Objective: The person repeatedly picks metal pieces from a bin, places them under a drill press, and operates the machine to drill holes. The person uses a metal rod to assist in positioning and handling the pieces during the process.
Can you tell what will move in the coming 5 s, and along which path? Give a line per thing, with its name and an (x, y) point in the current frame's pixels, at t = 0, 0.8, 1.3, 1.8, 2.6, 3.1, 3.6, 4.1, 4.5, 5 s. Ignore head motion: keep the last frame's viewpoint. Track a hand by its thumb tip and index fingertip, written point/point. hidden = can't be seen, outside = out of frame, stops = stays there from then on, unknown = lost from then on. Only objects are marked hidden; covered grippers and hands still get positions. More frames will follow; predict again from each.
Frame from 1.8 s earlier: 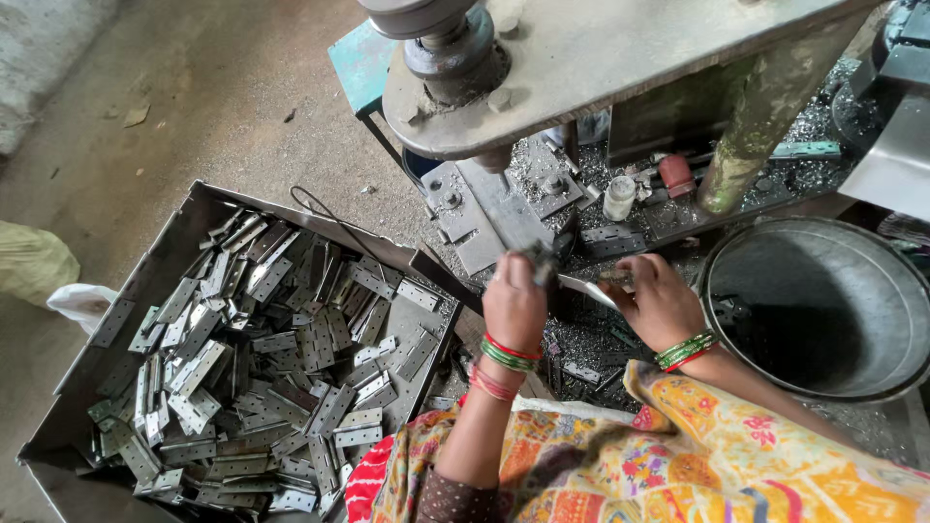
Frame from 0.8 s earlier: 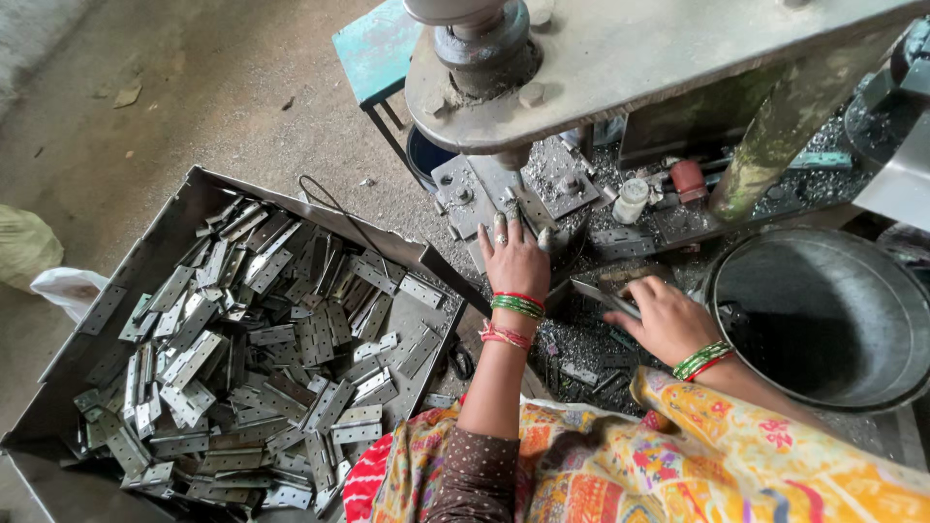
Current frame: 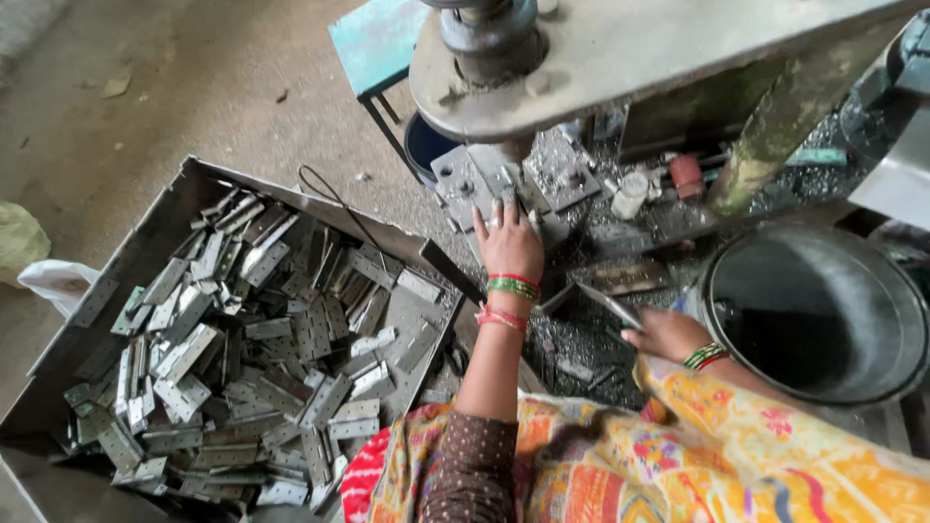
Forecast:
metal drill press lever handle: (603, 301) (597, 296) (616, 296) (624, 289) (595, 301) (593, 301) (599, 302) (610, 308) (612, 315) (604, 304)
steel hinge: (520, 192) (501, 178) stops
steel hinge with rusty leaf: hidden hidden hidden (279, 390) (436, 250) (519, 258) (532, 225) (524, 208) stops
left hand: (531, 232)/(524, 223) (523, 218)/(518, 217) (420, 293)/(404, 270) (301, 388)/(261, 399) (449, 275)/(418, 250) (526, 297)/(502, 268) (561, 244)/(530, 238) (548, 240)/(531, 239) (540, 230)/(526, 228) (533, 239)/(525, 237)
right hand: (625, 341)/(647, 334) (624, 331)/(647, 320) (637, 333)/(664, 327) (649, 326)/(679, 317) (622, 334)/(642, 322) (618, 335)/(641, 321) (625, 337)/(647, 324) (634, 346)/(653, 340) stops

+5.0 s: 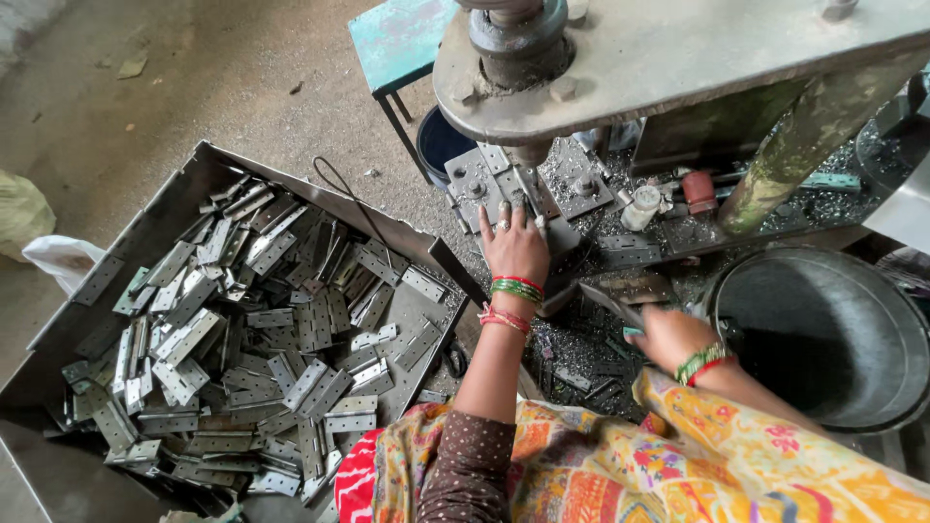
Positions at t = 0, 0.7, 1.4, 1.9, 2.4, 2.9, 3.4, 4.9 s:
steel hinge with rusty leaf: (526, 192) (508, 170) (510, 171) (563, 261) (503, 217) (536, 205) (534, 204) (498, 169)
left hand: (537, 229)/(529, 228) (533, 215)/(526, 218) (534, 214)/(527, 220) (563, 259)/(555, 254) (507, 233)/(482, 211) (559, 231)/(537, 231) (548, 232)/(536, 229) (528, 224)/(527, 217)
right hand: (626, 340)/(650, 330) (630, 341)/(653, 336) (623, 318)/(648, 311) (628, 286)/(655, 263) (623, 290)/(647, 267) (619, 296)/(644, 276) (625, 330)/(643, 313) (634, 346)/(656, 342)

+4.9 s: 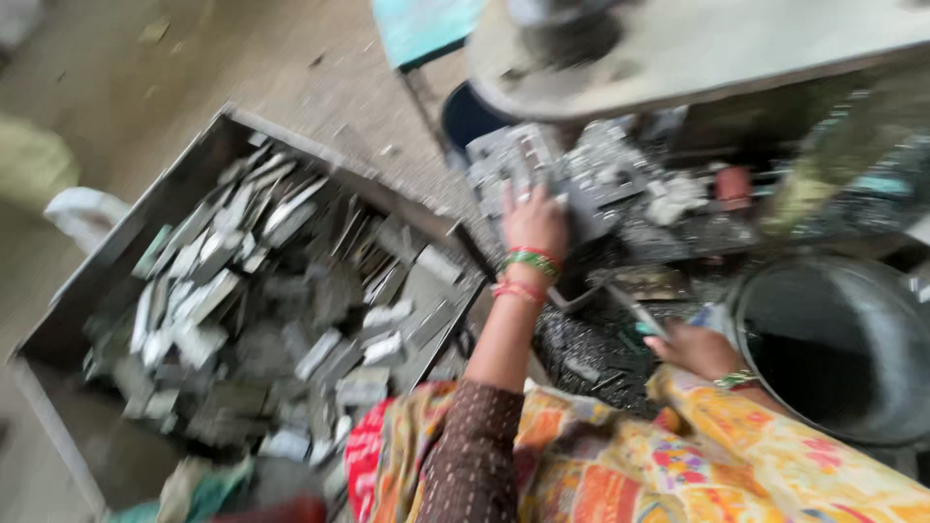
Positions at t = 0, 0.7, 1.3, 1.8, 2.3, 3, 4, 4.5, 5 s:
metal drill press lever handle: (628, 302) (652, 293) (638, 291) (629, 293) (628, 297) (628, 298) (641, 315) (641, 312) (632, 302)
steel hinge: hidden hidden (345, 327) (449, 238) (468, 239) (573, 232) (565, 192) (560, 186) (558, 188)
left hand: (558, 218)/(558, 211) (352, 307)/(343, 293) (340, 343)/(326, 338) (426, 260)/(416, 243) (450, 270)/(440, 248) (595, 261)/(567, 243) (579, 220)/(562, 211) (572, 216)/(562, 213) (579, 227)/(564, 222)
right hand: (656, 350)/(679, 348) (682, 331)/(711, 323) (666, 325)/(689, 320) (656, 329)/(677, 320) (653, 327)/(676, 319) (651, 332)/(675, 318) (661, 347)/(684, 342) (661, 342)/(688, 335) (649, 336)/(676, 332)

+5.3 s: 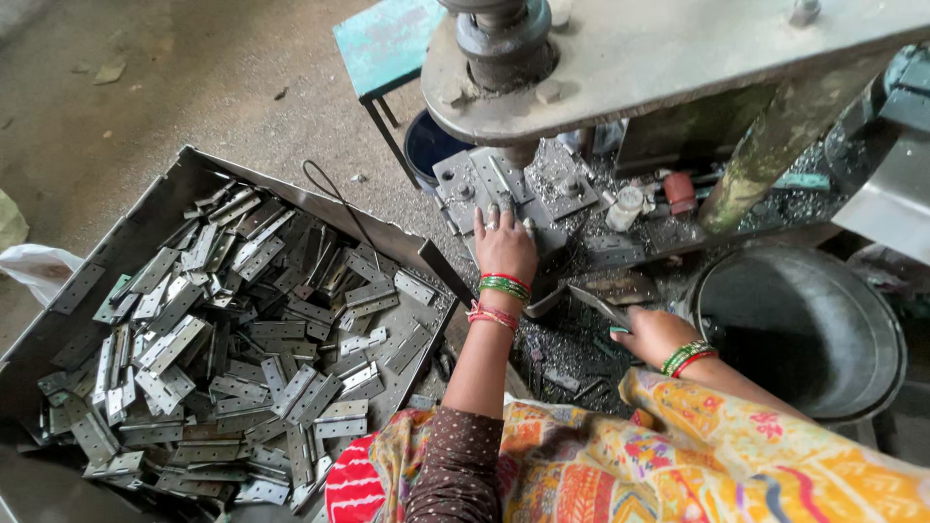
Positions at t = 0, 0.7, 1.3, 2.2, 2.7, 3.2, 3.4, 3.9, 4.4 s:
metal drill press lever handle: (596, 304) (593, 295) (597, 303) (588, 282) (585, 285) (596, 303) (594, 303) (594, 306) (596, 297)
steel hinge: (504, 177) (508, 183) (497, 166) (527, 202) (526, 224) (524, 202) (527, 207) (515, 194) (508, 172)
left hand: (526, 231)/(518, 228) (527, 224)/(515, 217) (517, 204)/(510, 205) (523, 234)/(517, 227) (531, 254)/(506, 226) (537, 234)/(520, 226) (539, 228)/(521, 216) (529, 223)/(521, 220) (524, 217)/(517, 214)
right hand: (614, 335)/(637, 328) (610, 330)/(635, 324) (615, 331)/(635, 323) (608, 282)/(631, 258) (605, 290)/(626, 267) (614, 335)/(631, 316) (613, 330)/(633, 316) (612, 335)/(631, 323) (613, 334)/(633, 324)

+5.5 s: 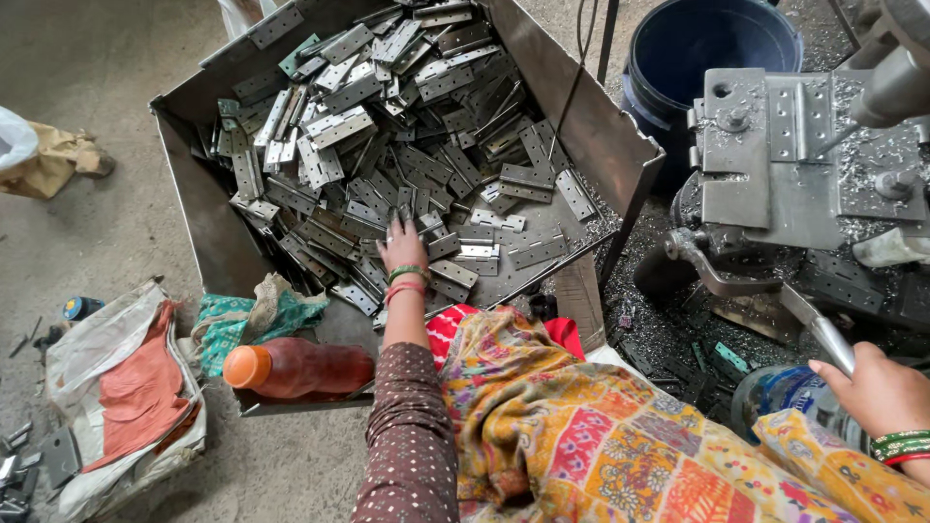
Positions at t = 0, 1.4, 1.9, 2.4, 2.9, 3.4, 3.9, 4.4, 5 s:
metal drill press lever handle: (808, 317) (802, 316) (782, 330) (791, 327) (788, 327) (782, 336) (841, 322) (832, 324) (828, 323)
steel hinge: hidden (795, 204) (797, 180) (800, 151) (801, 127) (789, 116) (837, 250) (764, 190) (799, 193)
left hand: (418, 236)/(405, 210) (819, 236)/(777, 213) (818, 216)/(782, 193) (798, 211)/(780, 191) (791, 200)/(772, 190) (792, 178)/(777, 177) (818, 296)/(820, 280) (775, 218)/(778, 190) (802, 232)/(790, 199)
right hand: (813, 365)/(860, 377) (806, 365)/(841, 364) (787, 372)/(816, 369) (788, 378)/(816, 378) (785, 383)/(814, 391) (782, 380)/(809, 384) (865, 342)/(929, 330) (858, 346)/(911, 335) (849, 351)/(896, 343)

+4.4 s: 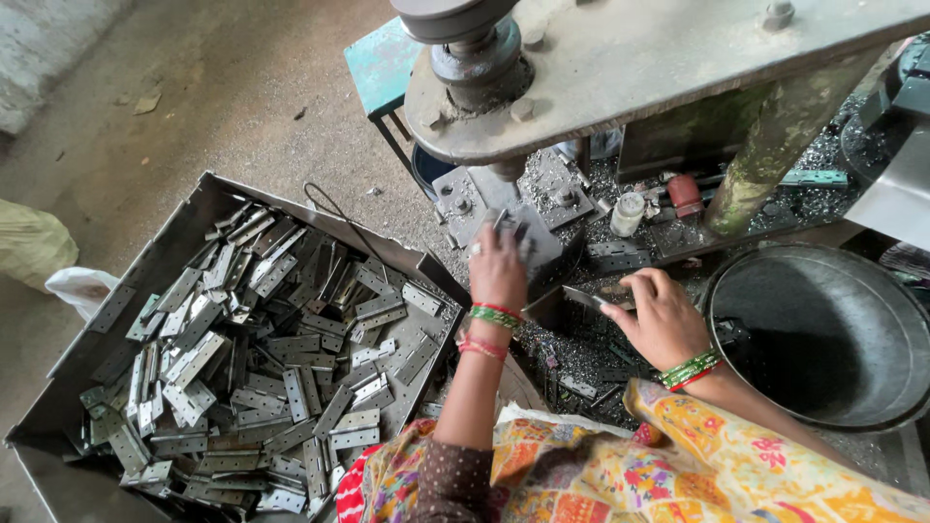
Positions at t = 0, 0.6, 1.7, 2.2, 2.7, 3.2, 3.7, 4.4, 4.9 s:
metal drill press lever handle: (584, 298) (587, 297) (602, 316) (605, 311) (617, 309) (621, 288) (617, 289) (600, 297) (601, 299)
steel hinge: (509, 230) (527, 221) (511, 203) (507, 188) (501, 178) stops
steel hinge: hidden hidden hidden hidden hidden hidden (305, 367) (425, 256) (530, 243)
left hand: (520, 246)/(511, 227) (538, 247)/(521, 229) (530, 228)/(520, 231) (526, 229)/(518, 225) (514, 247)/(512, 235) (299, 388)/(282, 379) (315, 378)/(291, 371) (416, 277)/(397, 255) (543, 286)/(519, 253)
right hand: (604, 304)/(627, 279) (608, 309)/(629, 287) (622, 344)/(644, 335) (622, 344)/(639, 332) (634, 345)/(658, 344) (647, 322)/(681, 316) (638, 320)/(668, 311) (621, 329)/(645, 321) (620, 334)/(647, 321)

